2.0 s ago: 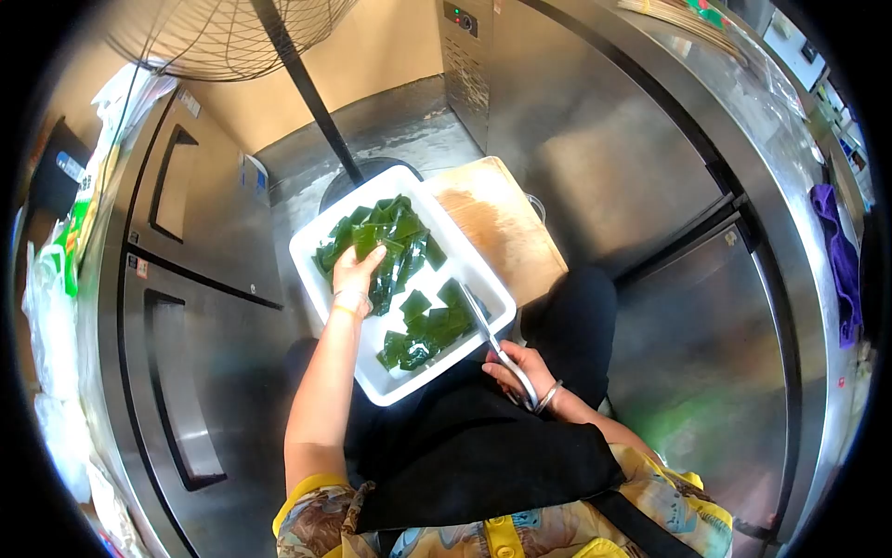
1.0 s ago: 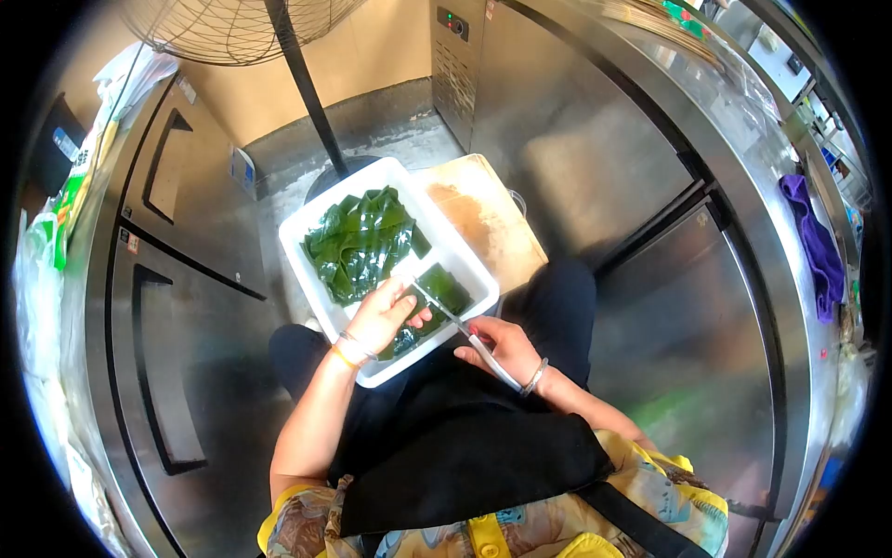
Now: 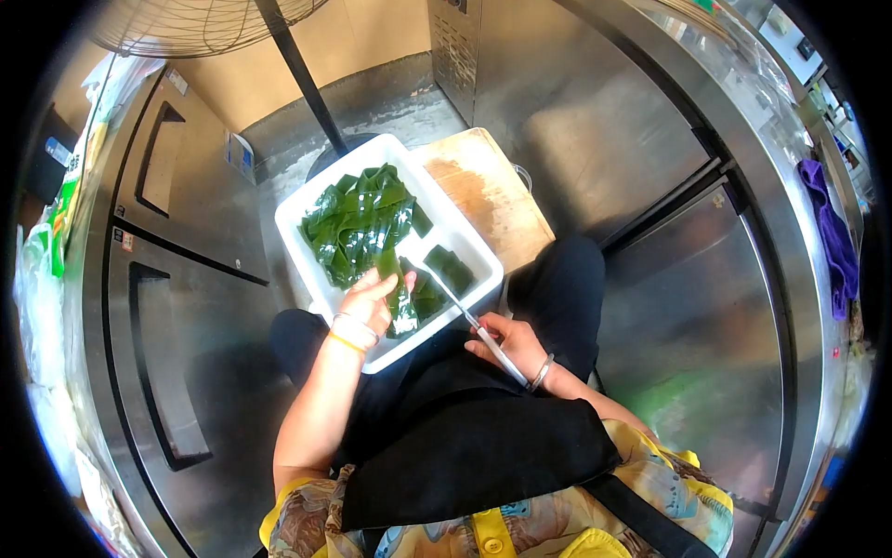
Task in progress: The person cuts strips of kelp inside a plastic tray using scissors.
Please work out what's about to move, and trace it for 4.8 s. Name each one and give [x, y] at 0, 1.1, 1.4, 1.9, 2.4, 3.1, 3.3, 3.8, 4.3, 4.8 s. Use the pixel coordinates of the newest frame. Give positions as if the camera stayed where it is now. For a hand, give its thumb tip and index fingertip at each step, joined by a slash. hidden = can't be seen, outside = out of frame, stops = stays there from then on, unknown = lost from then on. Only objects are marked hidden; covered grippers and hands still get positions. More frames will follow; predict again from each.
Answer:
metal scissors: [477, 328] [468, 335] [470, 336] [483, 328] [468, 327] [477, 327] [505, 296] [503, 286] [502, 285] [498, 300]
green kelp strip: [392, 275] [410, 316] [411, 321] [402, 287] [411, 263] [428, 299] hidden hidden hidden hidden
left hand: [395, 278]/[401, 262] [418, 300]/[406, 283] [422, 303]/[403, 282] [389, 275]/[388, 256] [400, 281]/[391, 266] [422, 304]/[421, 292] [396, 289]/[403, 261] [414, 257]/[427, 229] [355, 226]/[364, 215] [353, 211]/[357, 206]
right hand: [469, 346]/[478, 332] [461, 353]/[474, 339] [464, 352]/[477, 339] [472, 343]/[483, 331] [456, 344]/[464, 328] [463, 344]/[479, 332] [486, 314]/[494, 311] [488, 302]/[492, 302] [491, 303]/[494, 303] [484, 318]/[487, 310]

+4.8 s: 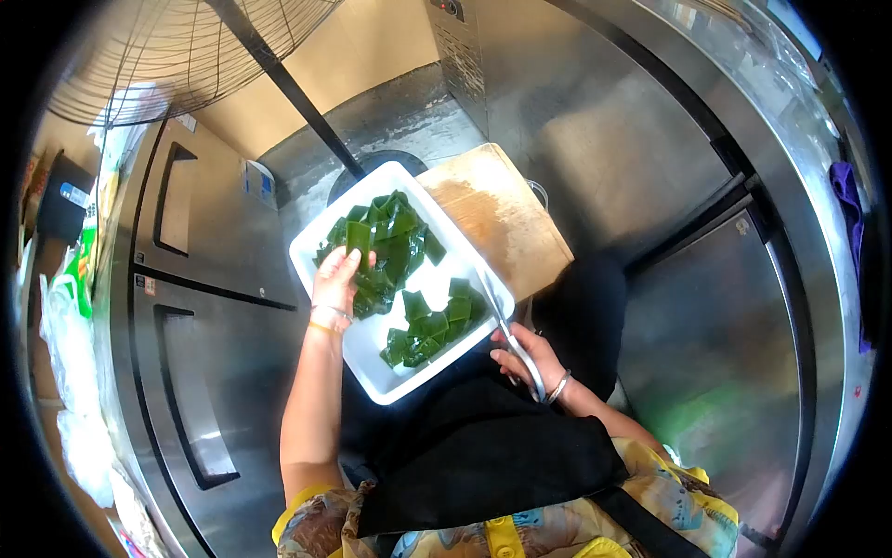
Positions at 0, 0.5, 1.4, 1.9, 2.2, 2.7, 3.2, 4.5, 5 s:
metal scissors: [507, 333] [475, 363] [489, 366] [463, 366] [463, 367] [479, 364] [506, 343] [470, 380] [464, 373]
green kelp strip: [360, 246] [398, 299] [372, 311] [394, 309] [400, 321] [421, 326] hidden hidden hidden
left hand: [356, 251]/[361, 244] [391, 301]/[388, 299] [359, 304]/[365, 295] [379, 306]/[385, 298] [406, 320]/[400, 316] [425, 327]/[414, 318] [421, 313]/[403, 306] [372, 346]/[382, 310] [384, 350]/[393, 328]
right hand: [492, 353]/[496, 344] [461, 381]/[471, 357] [475, 384]/[489, 369] [447, 385]/[460, 364] [445, 382]/[459, 363] [462, 382]/[481, 373] [489, 355]/[496, 353] [462, 403]/[472, 386] [453, 392]/[457, 385]

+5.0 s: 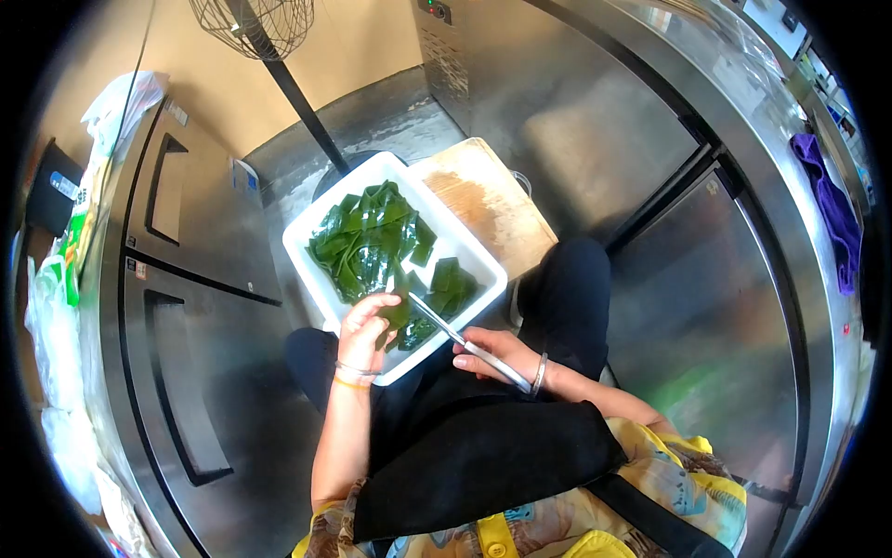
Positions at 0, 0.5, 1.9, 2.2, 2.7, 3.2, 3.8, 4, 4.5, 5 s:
metal scissors: [466, 343] [471, 344] [466, 348] [466, 349] [467, 352] [496, 316] [487, 326] [478, 331] [462, 340] [469, 342]
green kelp strip: hidden hidden hidden hidden hidden [387, 246] [395, 265] [382, 292] [403, 316] [408, 317]
left hand: [386, 323]/[395, 300] [388, 315]/[394, 290] [397, 320]/[391, 276] [413, 333]/[408, 277] [416, 335]/[405, 263] [390, 253]/[380, 239] [389, 275]/[381, 274] [373, 270]/[378, 268] [408, 312]/[399, 300] [412, 312]/[399, 300]
right hand: [456, 361]/[458, 356] [464, 362]/[467, 356] [457, 368]/[468, 353] [459, 370]/[469, 356] [467, 373]/[478, 357] [484, 334]/[490, 335] [478, 347]/[484, 344] [470, 352]/[468, 340] [454, 361]/[459, 340] [464, 365]/[474, 347]

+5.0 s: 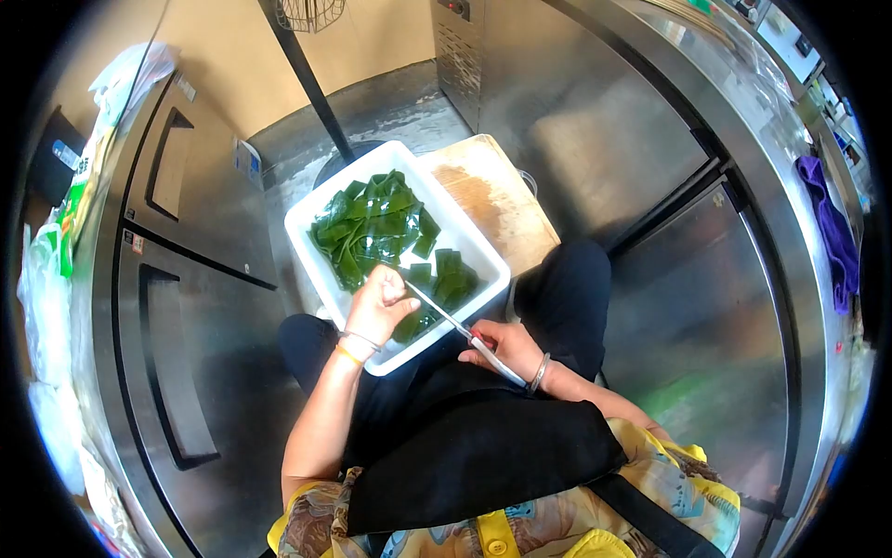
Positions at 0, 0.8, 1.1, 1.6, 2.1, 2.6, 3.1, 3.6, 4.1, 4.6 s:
metal scissors: [470, 336] [466, 328] [469, 334] [493, 308] [487, 314] [479, 325] [477, 334] stops
green kelp strip: [410, 307] [407, 282] [416, 297] hidden hidden hidden hidden hidden hidden hidden
green kelp strip: hidden hidden hidden hidden [372, 242] [391, 257] [426, 283] [412, 274] [404, 273] [420, 301]
left hand: [415, 302]/[402, 289] [406, 287]/[403, 267] [419, 301]/[415, 283] [385, 272]/[391, 252] [375, 271]/[377, 260] [387, 262]/[389, 257] [428, 296]/[426, 295] [413, 287]/[405, 266] [393, 272]/[391, 260] [424, 300]/[419, 289]
right hand: [464, 358]/[475, 341] [452, 346]/[457, 331] [456, 351]/[464, 335] [479, 326]/[486, 327] [474, 328]/[480, 325] [470, 343]/[471, 333] [463, 352]/[470, 339] stops

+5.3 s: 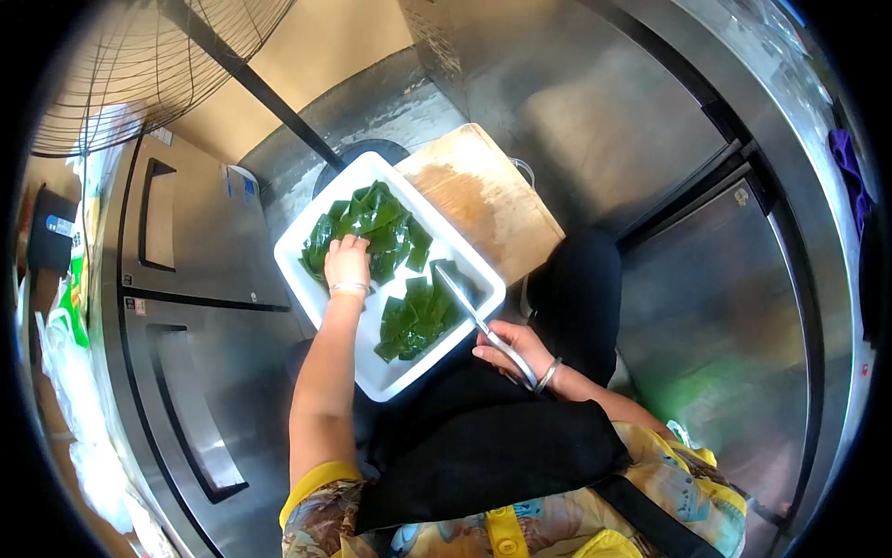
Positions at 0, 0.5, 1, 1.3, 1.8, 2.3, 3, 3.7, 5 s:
metal scissors: [488, 332] [488, 341] [465, 365] [467, 364] [473, 360] [465, 366] [472, 362] [511, 315] [464, 346]
green kelp strip: [354, 234] [346, 262] [403, 331] [404, 338] [394, 311] [406, 324] [413, 327] hidden hidden
left hand: [364, 255]/[365, 241] [346, 267]/[350, 270] [405, 337]/[408, 336] [411, 337]/[413, 336] [393, 321]/[388, 297] [404, 341]/[402, 301] [407, 344]/[417, 306] [388, 269]/[394, 254] [384, 301]/[382, 281]
right hand: [476, 351]/[483, 347] [474, 364]/[475, 352] [453, 386]/[465, 366] [457, 384]/[472, 369] [461, 380]/[473, 363] [454, 388]/[469, 370] [467, 386]/[481, 370] [497, 333]/[503, 335] [451, 369]/[457, 346]

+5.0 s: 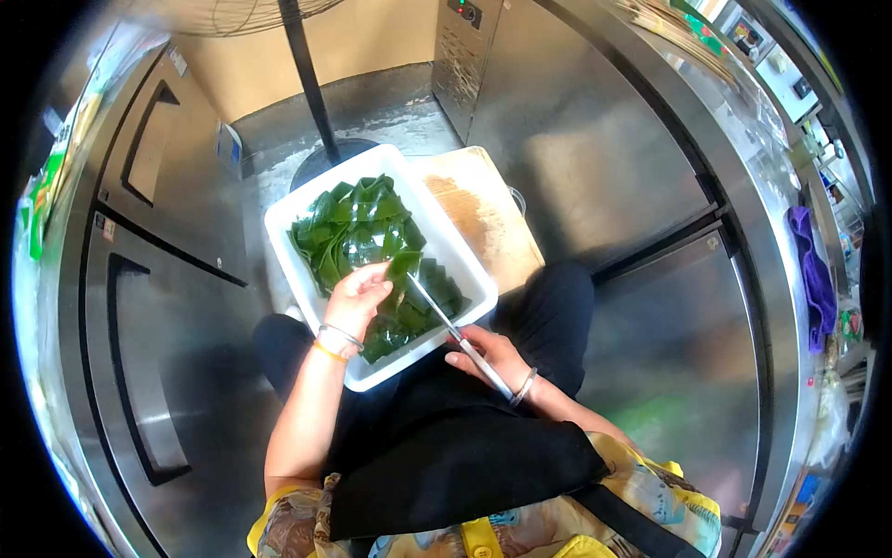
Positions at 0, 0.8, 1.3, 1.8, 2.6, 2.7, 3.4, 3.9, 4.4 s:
metal scissors: [461, 340] [448, 355] [459, 346] [446, 347] [454, 351] [455, 351] [458, 354] [457, 357] [466, 350]
green kelp strip: [400, 273] [399, 318] [358, 274] [391, 294] [403, 304] [405, 307] [409, 312] [408, 320] hidden
left hand: [389, 285]/[389, 266] [400, 315]/[381, 298] [342, 276]/[339, 255] [373, 296]/[371, 279] [400, 310]/[389, 310] [399, 311]/[388, 311] [403, 312]/[393, 314] [401, 315]/[400, 298] [396, 317]/[404, 299]
right hand: [448, 360]/[452, 340] [436, 372]/[454, 358] [442, 365]/[450, 355] [432, 367]/[439, 357] [438, 368]/[445, 349] [440, 369]/[447, 350] [441, 369]/[455, 357] [443, 373]/[458, 360] [450, 365]/[463, 355]

